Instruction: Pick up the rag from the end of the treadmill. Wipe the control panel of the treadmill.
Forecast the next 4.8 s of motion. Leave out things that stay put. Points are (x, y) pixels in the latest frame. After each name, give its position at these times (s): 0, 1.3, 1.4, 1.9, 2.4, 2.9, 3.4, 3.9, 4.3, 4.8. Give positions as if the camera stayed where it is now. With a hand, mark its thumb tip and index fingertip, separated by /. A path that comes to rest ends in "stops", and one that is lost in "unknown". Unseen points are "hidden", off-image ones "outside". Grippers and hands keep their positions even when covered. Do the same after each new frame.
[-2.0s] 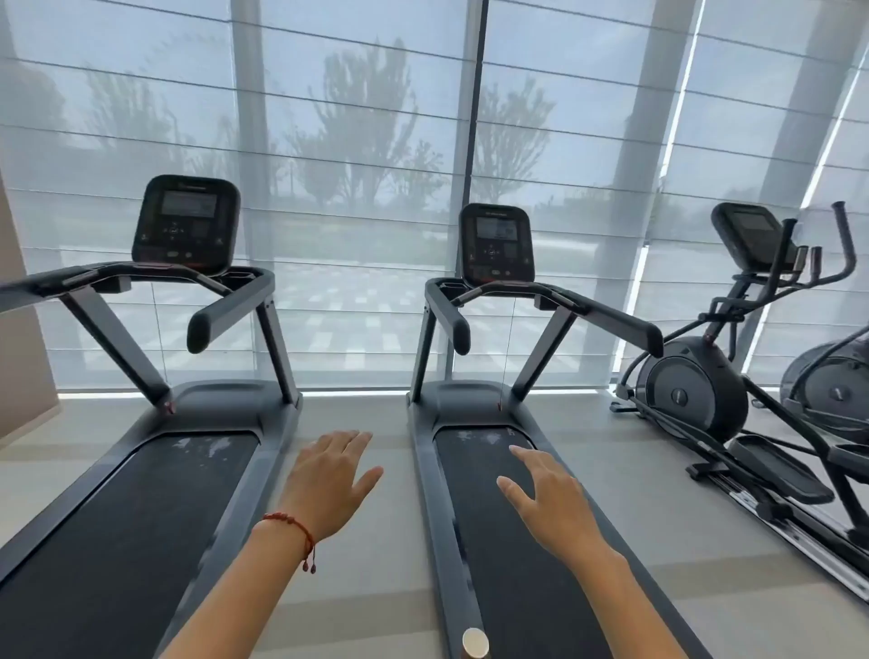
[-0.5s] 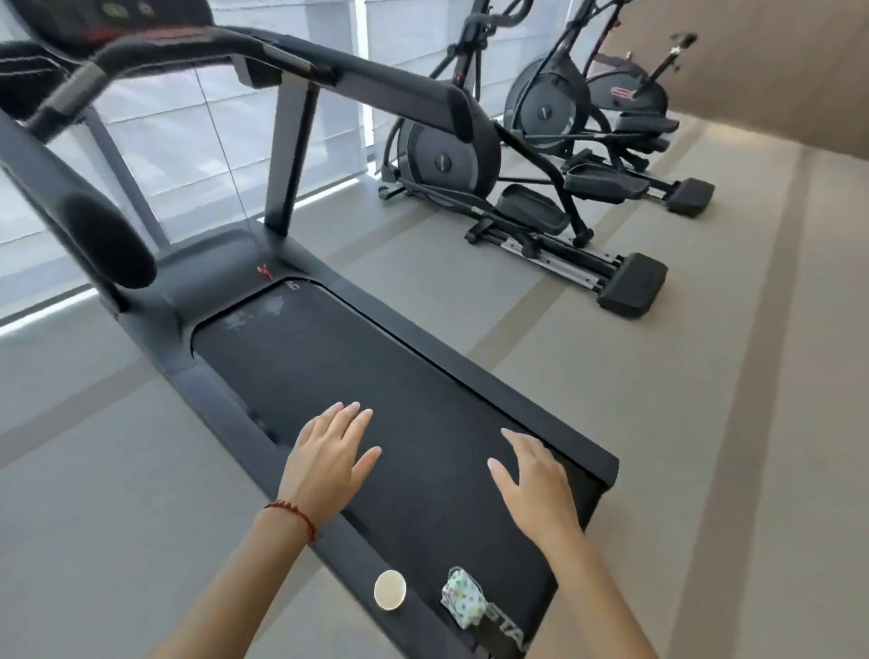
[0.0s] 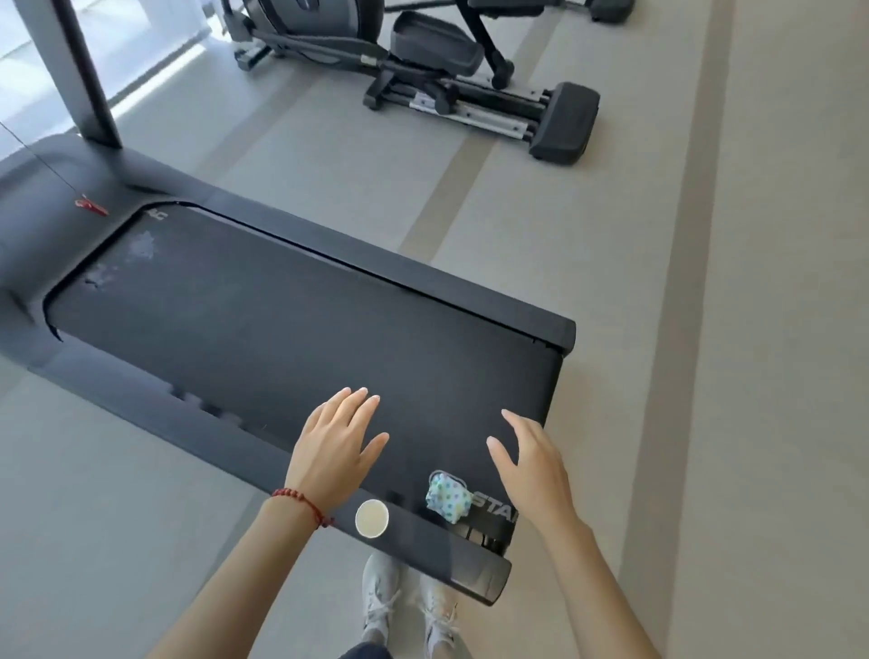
light blue polka-dot rag: (448, 497) (447, 496) (449, 491) (449, 473) (445, 469) (445, 458) (427, 441) (252, 507) outside outside
left hand: (384, 430)/(367, 413) (408, 475)/(401, 464) (407, 476)/(400, 465) (402, 474)/(396, 463) (395, 480)/(390, 470) (388, 466)/(379, 451) (344, 474)/(326, 453) (94, 644)/(88, 600) outside outside
right hand: (492, 434)/(502, 408) (450, 498)/(461, 495) (453, 491)/(463, 482) (450, 467)/(475, 467) (438, 461)/(446, 465) (435, 453)/(439, 447) (412, 439)/(417, 423) (226, 504)/(257, 424) outside outside

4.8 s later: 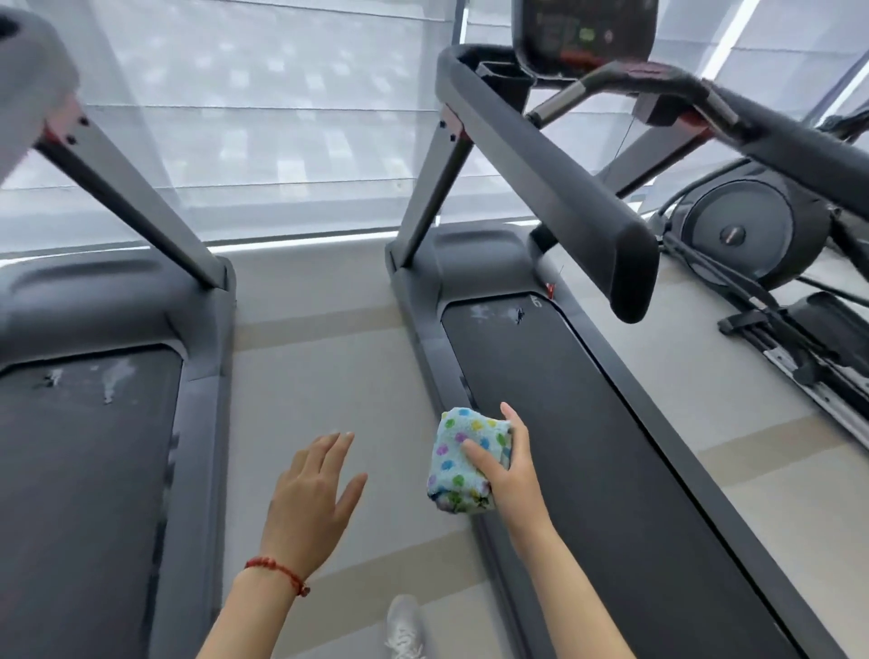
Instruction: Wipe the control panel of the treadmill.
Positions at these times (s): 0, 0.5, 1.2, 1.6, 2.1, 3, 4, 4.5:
light blue polka-dot rag: (467, 459) (425, 288) (386, 111) (428, 51) outside outside outside outside
left hand: (365, 465)/(347, 442) (347, 294)/(332, 300) (328, 120)/(326, 116) (374, 67)/(373, 65) outside outside outside outside
right hand: (465, 441)/(498, 399) (427, 276)/(430, 258) (374, 110)/(396, 91) (419, 44)/(441, 28) outside outside outside outside

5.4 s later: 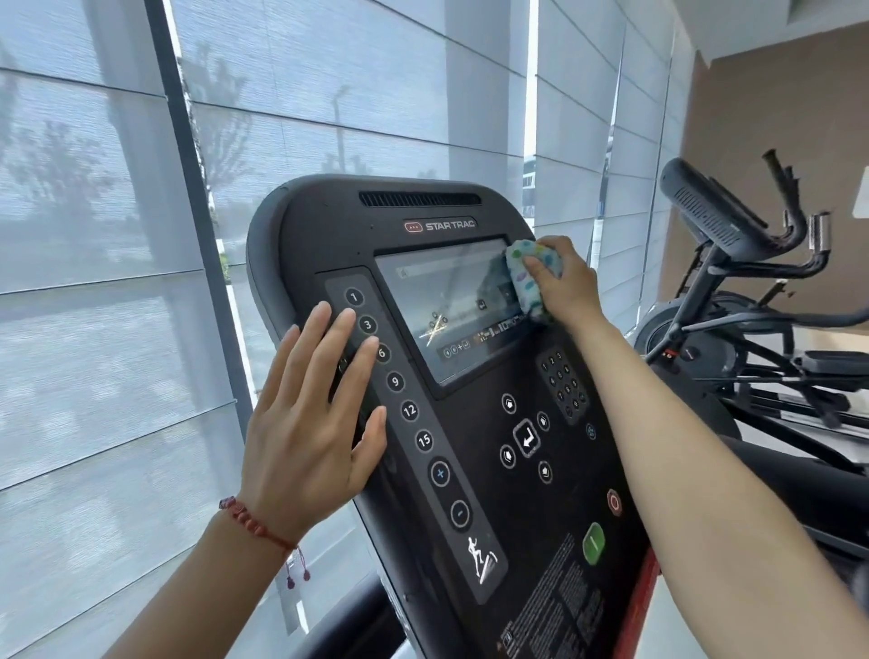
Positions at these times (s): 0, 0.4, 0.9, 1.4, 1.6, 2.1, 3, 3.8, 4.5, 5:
light blue polka-dot rag: (532, 277) (431, 326) (517, 294) (462, 266) (364, 258) (389, 367) (453, 472) (474, 480) (499, 554) (584, 499)
left hand: (377, 383)/(362, 331) (373, 383)/(362, 332) (376, 383)/(361, 331) (382, 383)/(357, 331) (363, 395)/(325, 332) (348, 418)/(308, 347) (394, 480)/(367, 405) (405, 494)/(385, 423) (426, 513)/(410, 449) (430, 518)/(420, 455)
right hand: (526, 260)/(534, 249) (413, 314)/(419, 289) (512, 275)/(519, 263) (453, 238)/(462, 225) (342, 227)/(355, 207) (361, 337)/(374, 314) (437, 443)/(443, 414) (460, 457)/(466, 423) (481, 539)/(488, 498) (568, 476)/(576, 454)

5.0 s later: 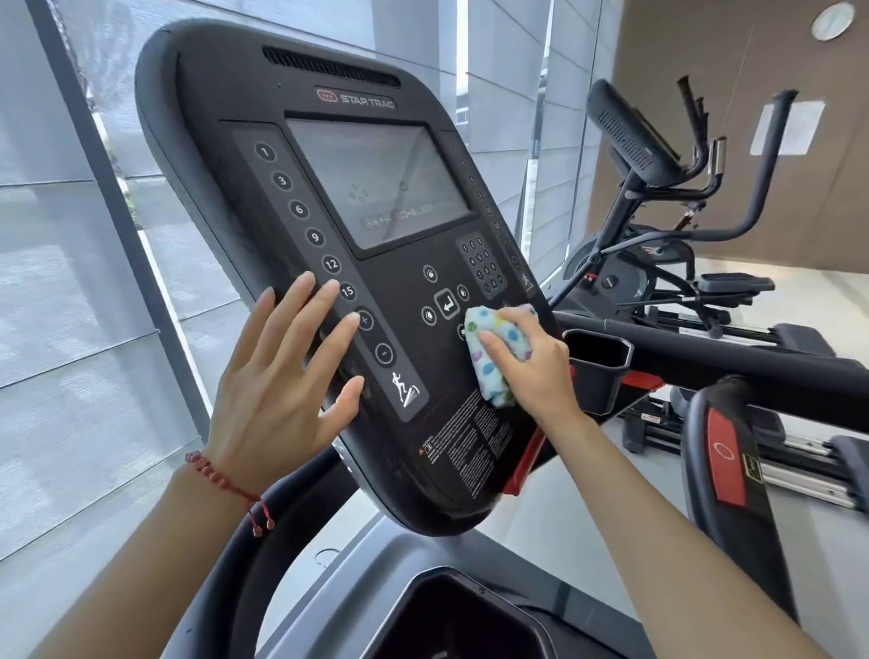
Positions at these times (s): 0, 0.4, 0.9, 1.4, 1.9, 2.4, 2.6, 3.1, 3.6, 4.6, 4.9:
light blue polka-dot rag: (496, 352) (451, 417) (548, 323) (467, 251) (538, 308) (512, 242) (511, 235) (454, 145) (503, 221) (468, 332) (445, 379)
left hand: (356, 355)/(345, 307) (359, 354)/(344, 309) (368, 358)/(353, 315) (373, 350)/(359, 316) (375, 349)/(360, 311) (344, 288)/(323, 252) (336, 284)/(317, 251) (336, 286)/(330, 245) (336, 285)/(325, 254) (344, 336)/(328, 283) (324, 410)/(302, 349)
right hand: (482, 333)/(490, 317) (443, 405)/(442, 376) (547, 298)/(552, 305) (460, 219)/(467, 223) (541, 279)/(547, 286) (511, 210)/(518, 224) (514, 203)/(523, 215) (449, 116)/(463, 121) (497, 192)/(507, 200) (451, 306)/(462, 293) (430, 349)/(439, 329)

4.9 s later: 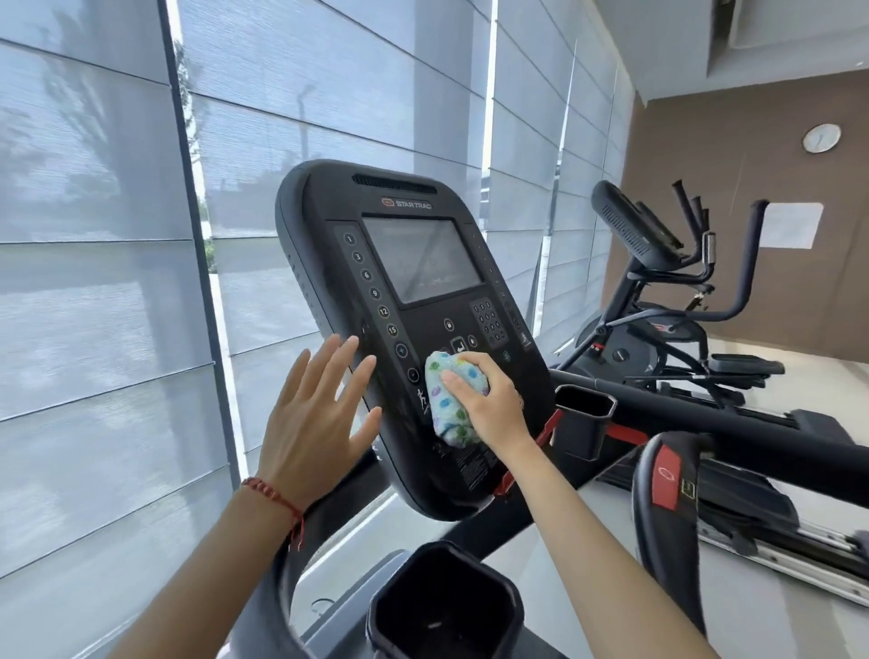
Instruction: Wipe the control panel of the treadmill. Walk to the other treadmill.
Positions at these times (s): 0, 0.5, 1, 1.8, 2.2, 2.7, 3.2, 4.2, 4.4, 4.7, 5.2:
light blue polka-dot rag: (454, 395) (411, 504) outside hidden hidden hidden hidden hidden hidden hidden hidden
left hand: (374, 402)/(361, 364) (317, 588)/(273, 537) outside unknown
right hand: (445, 373)/(452, 361) (391, 475)/(396, 451) outside unknown

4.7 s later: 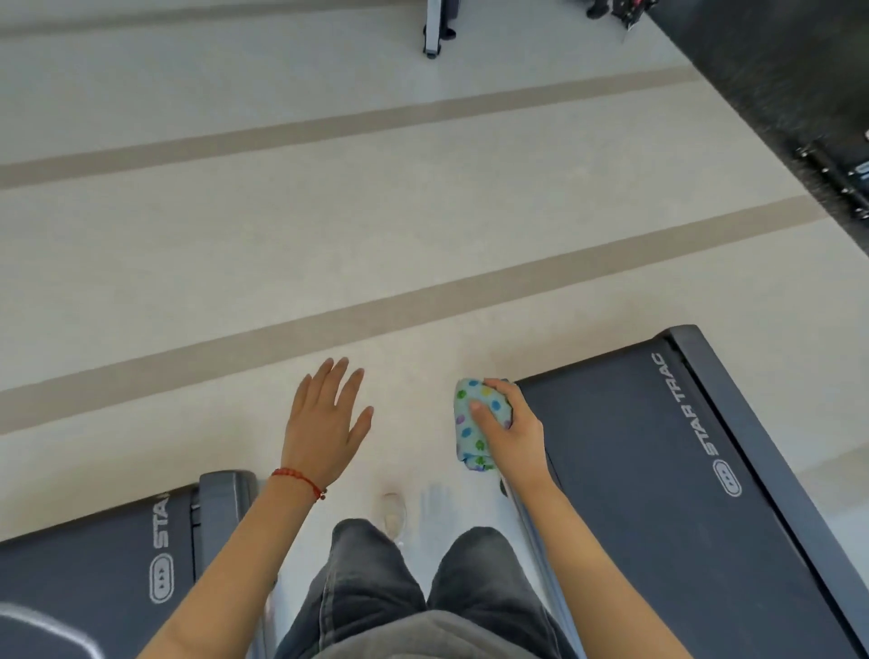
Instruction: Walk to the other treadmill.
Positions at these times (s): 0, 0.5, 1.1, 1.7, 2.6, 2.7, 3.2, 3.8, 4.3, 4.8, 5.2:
light blue polka-dot rag: (479, 423) (506, 265) (544, 151) (624, 112) (819, 103) (835, 101) outside outside outside outside outside
left hand: (371, 395)/(354, 381) (422, 247)/(405, 253) (484, 119)/(470, 134) (587, 71)/(576, 87) (806, 60)/(786, 81) (830, 54)/(807, 77) outside outside outside outside outside
right hand: (477, 402)/(482, 384) (501, 252)/(509, 236) (541, 140)/(553, 132) (628, 103)/(644, 105) (828, 95)/(843, 101) (845, 95)/(860, 100) outside outside outside outside outside

